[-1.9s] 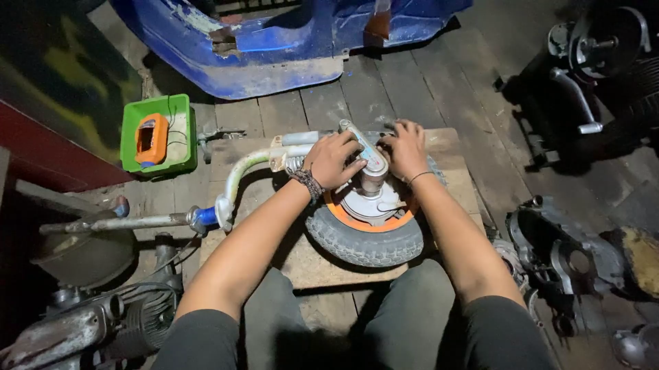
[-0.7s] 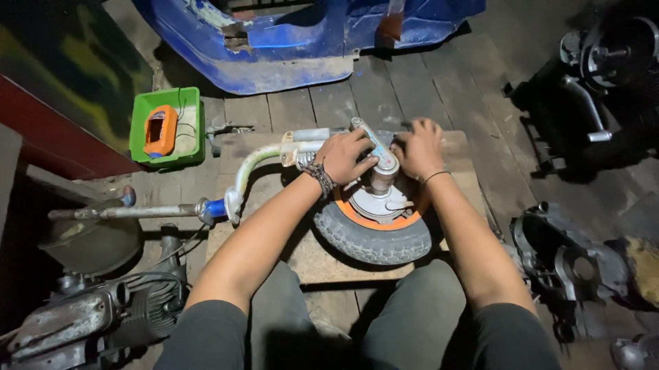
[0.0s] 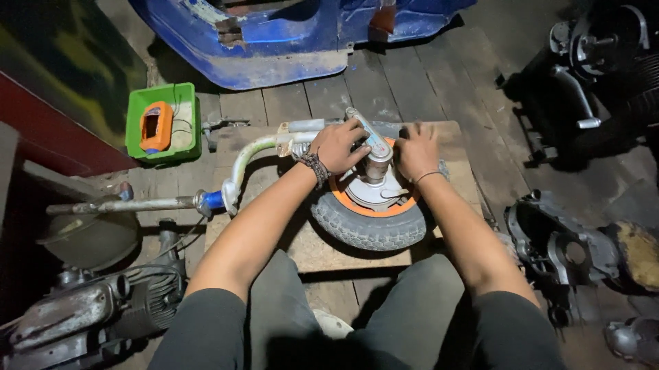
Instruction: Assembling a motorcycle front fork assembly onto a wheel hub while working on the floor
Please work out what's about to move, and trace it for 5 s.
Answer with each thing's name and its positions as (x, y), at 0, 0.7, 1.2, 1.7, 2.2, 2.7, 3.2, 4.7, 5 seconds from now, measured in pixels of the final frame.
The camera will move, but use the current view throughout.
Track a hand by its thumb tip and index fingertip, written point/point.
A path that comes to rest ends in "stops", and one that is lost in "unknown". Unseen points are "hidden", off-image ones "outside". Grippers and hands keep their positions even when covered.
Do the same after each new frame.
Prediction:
small metal wrench: (403, 133) (417, 134) (418, 143) (424, 141) (402, 156) (411, 141) (411, 150) (408, 133) (409, 137)
right hand: (400, 151)/(398, 145) (414, 148)/(416, 142) (416, 155)/(421, 148) (432, 143)/(430, 140) (409, 170)/(404, 166) (413, 175)/(419, 153) (419, 186)/(418, 161) (401, 155)/(400, 147) (401, 161)/(404, 156)

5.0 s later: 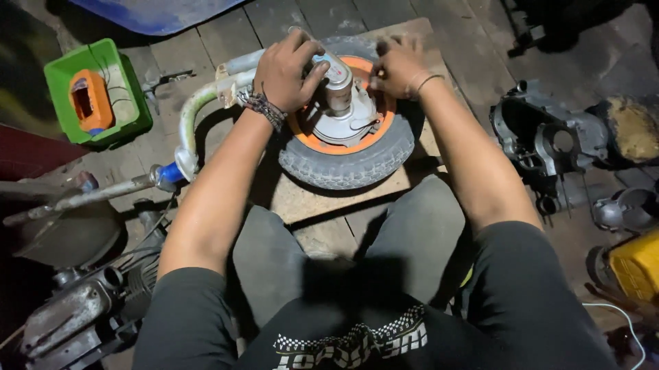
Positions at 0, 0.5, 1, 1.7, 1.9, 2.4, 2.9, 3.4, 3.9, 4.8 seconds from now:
small metal wrench: (377, 53) (371, 45) (376, 62) (384, 51) (372, 48) (360, 112) (358, 115) (360, 117) (359, 115) (356, 111)
left hand: (322, 64)/(317, 49) (326, 77)/(319, 66) (332, 77)/(317, 77) (331, 73)/(323, 68) (329, 72)/(319, 70) (298, 66)/(292, 54) (302, 70)/(296, 58) (314, 93)/(312, 76) (323, 123)/(321, 111) (321, 122)/(314, 115)
right hand: (373, 85)/(375, 78) (369, 82)/(369, 67) (377, 92)/(377, 78) (381, 76)/(384, 60) (369, 71)/(370, 63) (363, 120)/(371, 113) (364, 123)/(368, 118) (374, 132)/(373, 120) (351, 133)/(352, 119) (368, 136)/(367, 114)

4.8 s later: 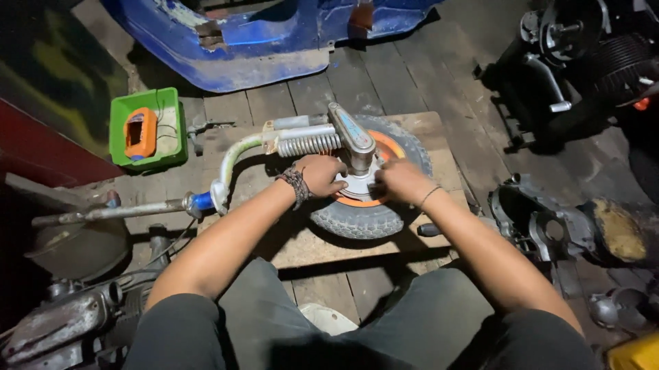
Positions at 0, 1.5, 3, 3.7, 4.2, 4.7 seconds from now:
scooter front fork with orange-rimmed wheel: (353, 165) (358, 166) (364, 155) stops
small metal wrench: (375, 179) hidden (336, 160) (339, 163) (339, 161) (332, 165)
left hand: (345, 184)/(339, 177) (330, 163)/(326, 155) (321, 158)/(317, 147) (318, 157)/(312, 147) (320, 159)/(314, 148) (329, 166)/(324, 158)
right hand: (383, 202)/(384, 183) (353, 199)/(364, 197) (344, 173)/(340, 171) (347, 179)/(349, 180) (350, 179)/(354, 178) (344, 177)/(345, 177)

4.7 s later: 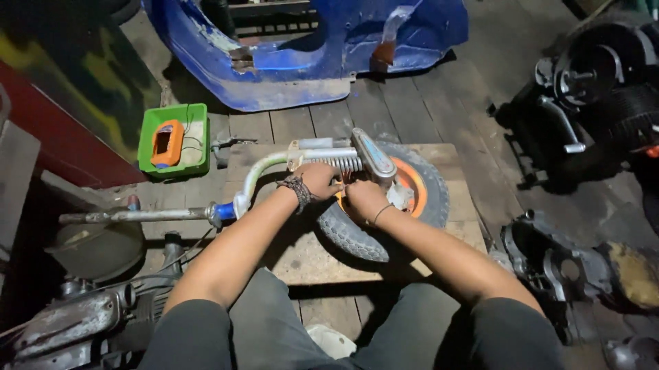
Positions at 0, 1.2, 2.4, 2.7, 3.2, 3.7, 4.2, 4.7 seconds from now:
small metal wrench: (343, 186) (342, 182) (339, 183) (352, 184) (370, 187) (363, 188) (357, 190) (358, 191)
left hand: (340, 187)/(336, 179) (337, 181)/(329, 171) (334, 188)/(328, 176) (335, 190)/(330, 177) (330, 187)/(325, 175) (331, 183)/(321, 175) (308, 181)/(302, 169) (275, 188)/(268, 179)
right hand: (354, 198)/(355, 198) (350, 201)/(356, 201) (348, 203)/(355, 197) (353, 201)/(358, 191) (377, 208)/(381, 200) (392, 204)/(392, 190) (357, 214)/(367, 210) (367, 196)/(370, 194)

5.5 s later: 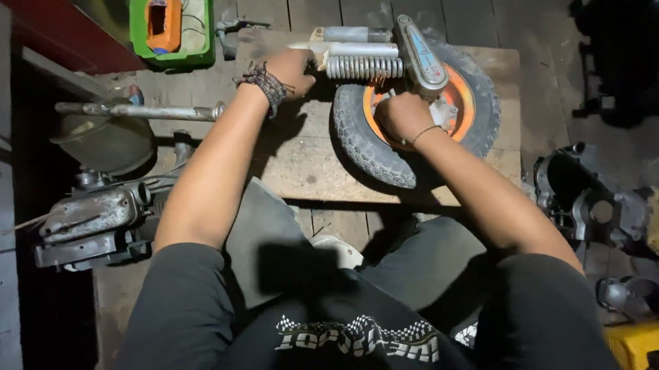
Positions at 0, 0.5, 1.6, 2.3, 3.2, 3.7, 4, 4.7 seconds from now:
scooter front fork with orange-rimmed wheel: (414, 92) (415, 100) (412, 93) (407, 96) (405, 99) (398, 101) (397, 102) (390, 104)
small metal wrench: (392, 96) (394, 104) (377, 85) (387, 98) (385, 103) (431, 116) (462, 105) (442, 101)
left hand: (305, 79)/(308, 59) (323, 79)/(327, 66) (356, 82)/(356, 66) (354, 84)/(353, 68) (361, 90)/(358, 73) (363, 89)/(359, 72) (365, 94)/(364, 76) (390, 74)/(398, 53)
right hand: (384, 116)/(391, 117) (386, 130)/(383, 130) (378, 108)/(380, 104) (376, 122)/(380, 123) (380, 138)/(388, 133) (434, 126)/(433, 119) (456, 110)/(466, 114) (443, 107)/(452, 104)

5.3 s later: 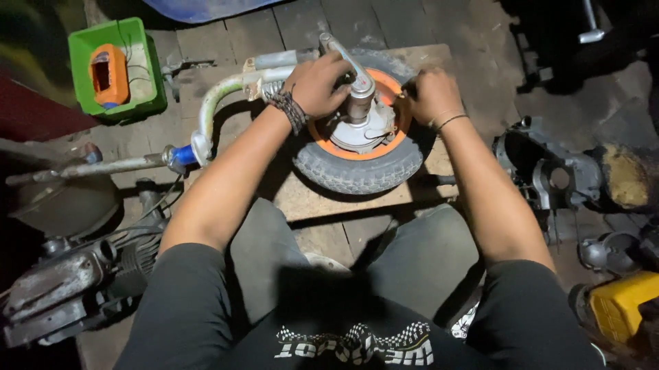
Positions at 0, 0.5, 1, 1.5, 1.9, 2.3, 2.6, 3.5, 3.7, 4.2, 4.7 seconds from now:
small metal wrench: (409, 85) (393, 98) (399, 85) (387, 79) (397, 99) (398, 102) (395, 105) (398, 107) (403, 90) (397, 92) (408, 78)
left hand: (344, 87)/(349, 67) (353, 98)/(351, 81) (354, 94)/(353, 80) (354, 98)/(353, 81) (353, 98)/(351, 80) (351, 95)/(350, 81) (348, 94)/(349, 81) (347, 92)/(350, 81) stops
right hand: (408, 94)/(414, 89) (397, 119)/(400, 114) (404, 100)/(404, 96) (388, 98)/(393, 94) (400, 110)/(407, 108) (404, 110)/(408, 107) (402, 113)/(407, 111) (401, 119)/(406, 113) (403, 102)/(410, 97) (399, 96)/(408, 99) (409, 104)/(408, 98)

